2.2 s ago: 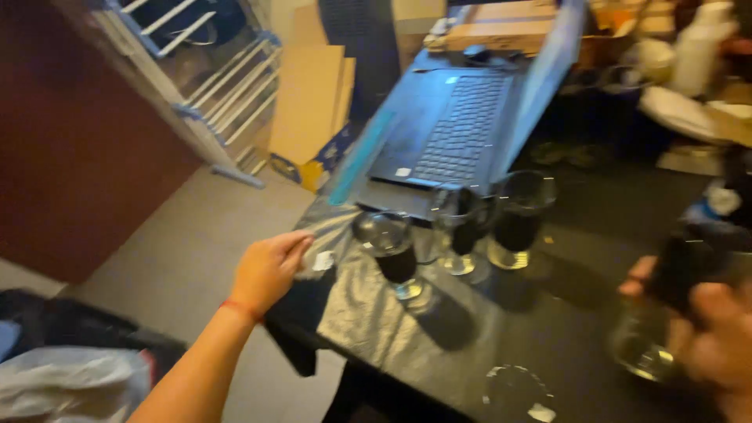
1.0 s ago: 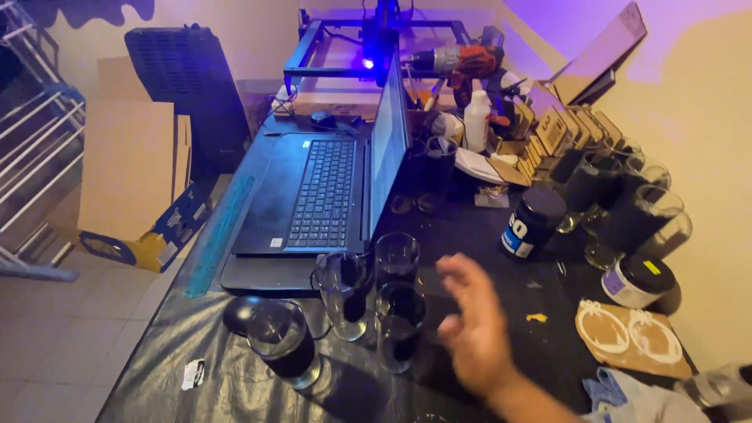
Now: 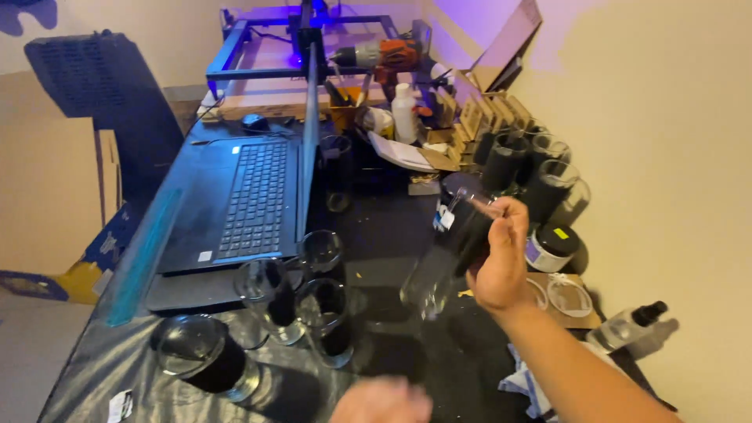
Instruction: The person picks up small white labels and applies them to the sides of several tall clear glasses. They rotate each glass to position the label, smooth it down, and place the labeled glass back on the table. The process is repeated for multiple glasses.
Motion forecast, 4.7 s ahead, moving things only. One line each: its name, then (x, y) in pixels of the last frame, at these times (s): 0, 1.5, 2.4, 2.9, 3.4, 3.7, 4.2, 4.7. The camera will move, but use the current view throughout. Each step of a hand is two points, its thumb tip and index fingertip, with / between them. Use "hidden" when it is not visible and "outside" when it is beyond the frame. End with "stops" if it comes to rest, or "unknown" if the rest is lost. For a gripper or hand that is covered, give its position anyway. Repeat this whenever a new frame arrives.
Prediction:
tall clear glass with black patch: (449, 253) (433, 279) (440, 272) (444, 273) (443, 274) (445, 274) (447, 277) (457, 259)
small white label: (445, 219) hidden hidden hidden (425, 290) hidden hidden hidden
left hand: outside/(423, 403) (423, 289)/(417, 277) (430, 298)/(420, 283) (428, 299)/(423, 290) (432, 300)/(417, 289) (432, 302)/(424, 288) (434, 299)/(421, 294) (431, 283)/(433, 275)
right hand: (503, 222)/(494, 210) (445, 272)/(421, 259) (449, 279)/(422, 264) (449, 279)/(422, 266) (451, 281)/(422, 269) (453, 279)/(425, 268) (453, 283)/(429, 268) (436, 295)/(446, 242)

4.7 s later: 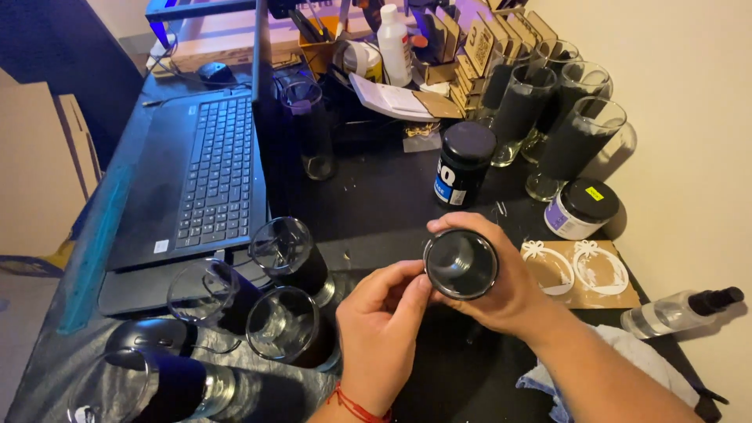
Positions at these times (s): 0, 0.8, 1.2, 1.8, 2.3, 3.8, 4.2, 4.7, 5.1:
tall clear glass with black patch: (459, 267) (463, 293) (458, 294) (468, 286) (464, 299) (457, 286) stops
left hand: (427, 280)/(429, 269) (438, 289)/(432, 300) (439, 290)/(429, 306) (444, 291)/(437, 283) (445, 293)/(432, 304) (441, 285)/(437, 274) (427, 277)/(431, 267) (427, 277)/(431, 267) (419, 276)/(430, 266)
right hand: (433, 296)/(445, 225) (452, 292)/(450, 253) (447, 304)/(444, 255) (453, 288)/(460, 245) (454, 293)/(450, 259) (491, 248)/(438, 222) (480, 261)/(451, 222) (477, 258)/(455, 222) (480, 261)/(456, 224)

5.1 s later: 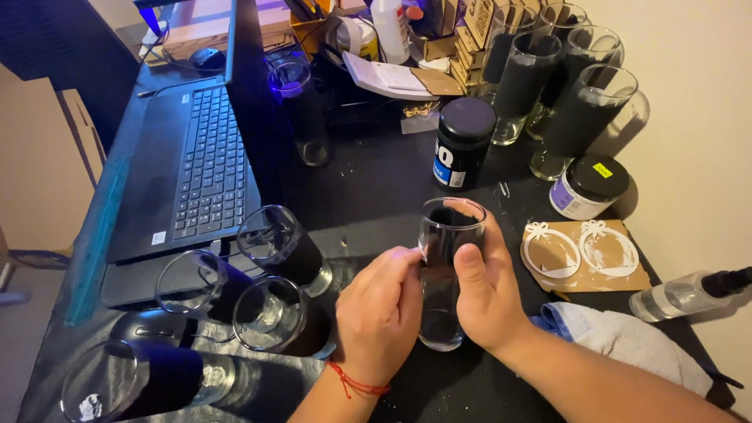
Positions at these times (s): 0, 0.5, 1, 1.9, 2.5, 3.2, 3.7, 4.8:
left hand: (407, 264)/(419, 254) (411, 262)/(421, 251) (408, 261)/(419, 250) (414, 259)/(416, 252) (421, 266)/(422, 272) (411, 278)/(408, 279) (424, 268)/(424, 259) (405, 267)/(413, 280)
right hand: (468, 247)/(447, 209) (468, 238)/(440, 213) (469, 234)/(437, 214) (464, 246)/(448, 209) (460, 244)/(451, 202) (447, 246)/(428, 216) (466, 231)/(441, 206) (473, 224)/(424, 217)

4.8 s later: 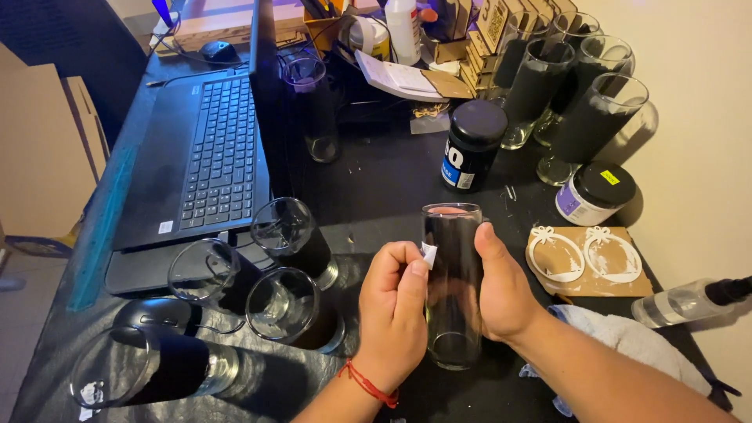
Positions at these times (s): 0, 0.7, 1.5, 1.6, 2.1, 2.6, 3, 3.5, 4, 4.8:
tall clear glass with black patch: (454, 284) (457, 280) (460, 264) (463, 265) (462, 266) (468, 265) (465, 269) (464, 274) (461, 278) (458, 286)
small white label: (428, 254) (433, 250) (430, 269) (432, 269) (431, 275) (437, 275) (431, 280) (437, 278) (436, 275) (430, 267)
left hand: (416, 263)/(423, 277) (414, 259)/(423, 249) (425, 276)/(426, 271) (429, 276)/(431, 272) (425, 280)/(428, 273) (430, 279)/(434, 275) (411, 278)/(432, 275) (442, 290)/(432, 274) (424, 270)/(432, 282) (414, 262)/(424, 280)
right hand: (484, 223)/(434, 215) (495, 219)/(432, 233) (476, 280)/(457, 216) (480, 285)/(460, 217) (477, 292)/(461, 221) (483, 288)/(465, 219) (490, 287)/(459, 217) (501, 270)/(449, 219) (499, 250)/(441, 218) (486, 226)/(428, 220)

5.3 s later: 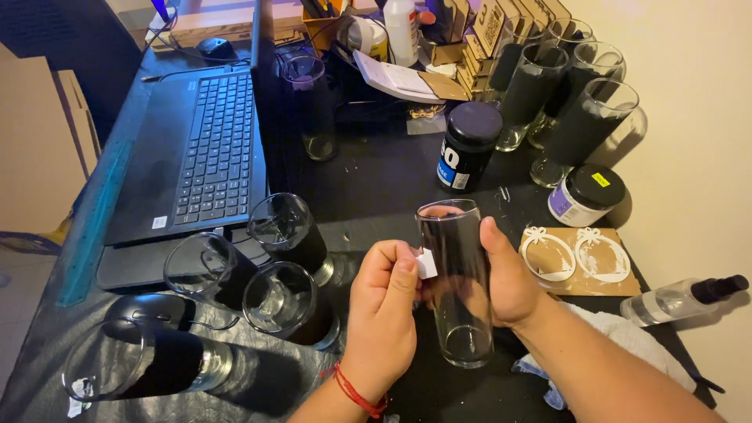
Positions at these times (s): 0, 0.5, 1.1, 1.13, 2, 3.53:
right hand: (484, 220)/(424, 217) (482, 214)/(419, 225) (485, 212)/(412, 227) (485, 212)/(412, 228) (493, 212)/(416, 226) (499, 205)/(422, 224)

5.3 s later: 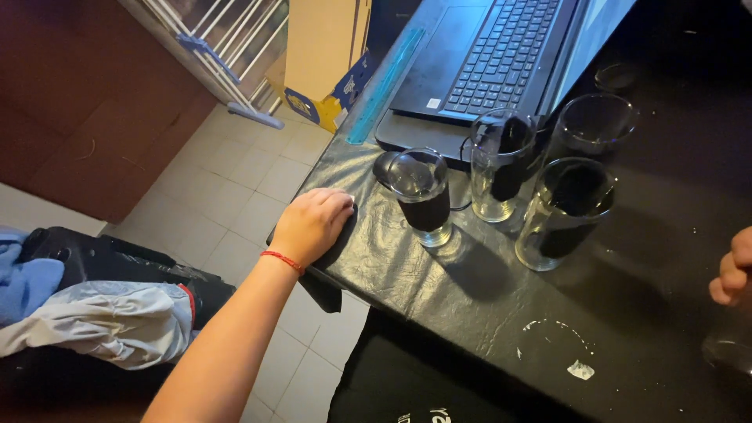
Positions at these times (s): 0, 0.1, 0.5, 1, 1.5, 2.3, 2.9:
tall clear glass with black patch: (731, 329) (731, 332) outside (673, 240) (650, 233) stops
tall clear glass with black patch: (623, 53) (623, 53) (623, 53) (623, 53) (623, 53) outside outside
left hand: (350, 209)/(349, 205) (358, 223)/(352, 202) (354, 249)/(351, 205) (358, 248)/(359, 201) (359, 252)/(361, 199) (361, 243)/(359, 198) unknown
right hand: outside outside/(737, 255) outside (668, 261)/(715, 189) outside/(746, 60) outside outside

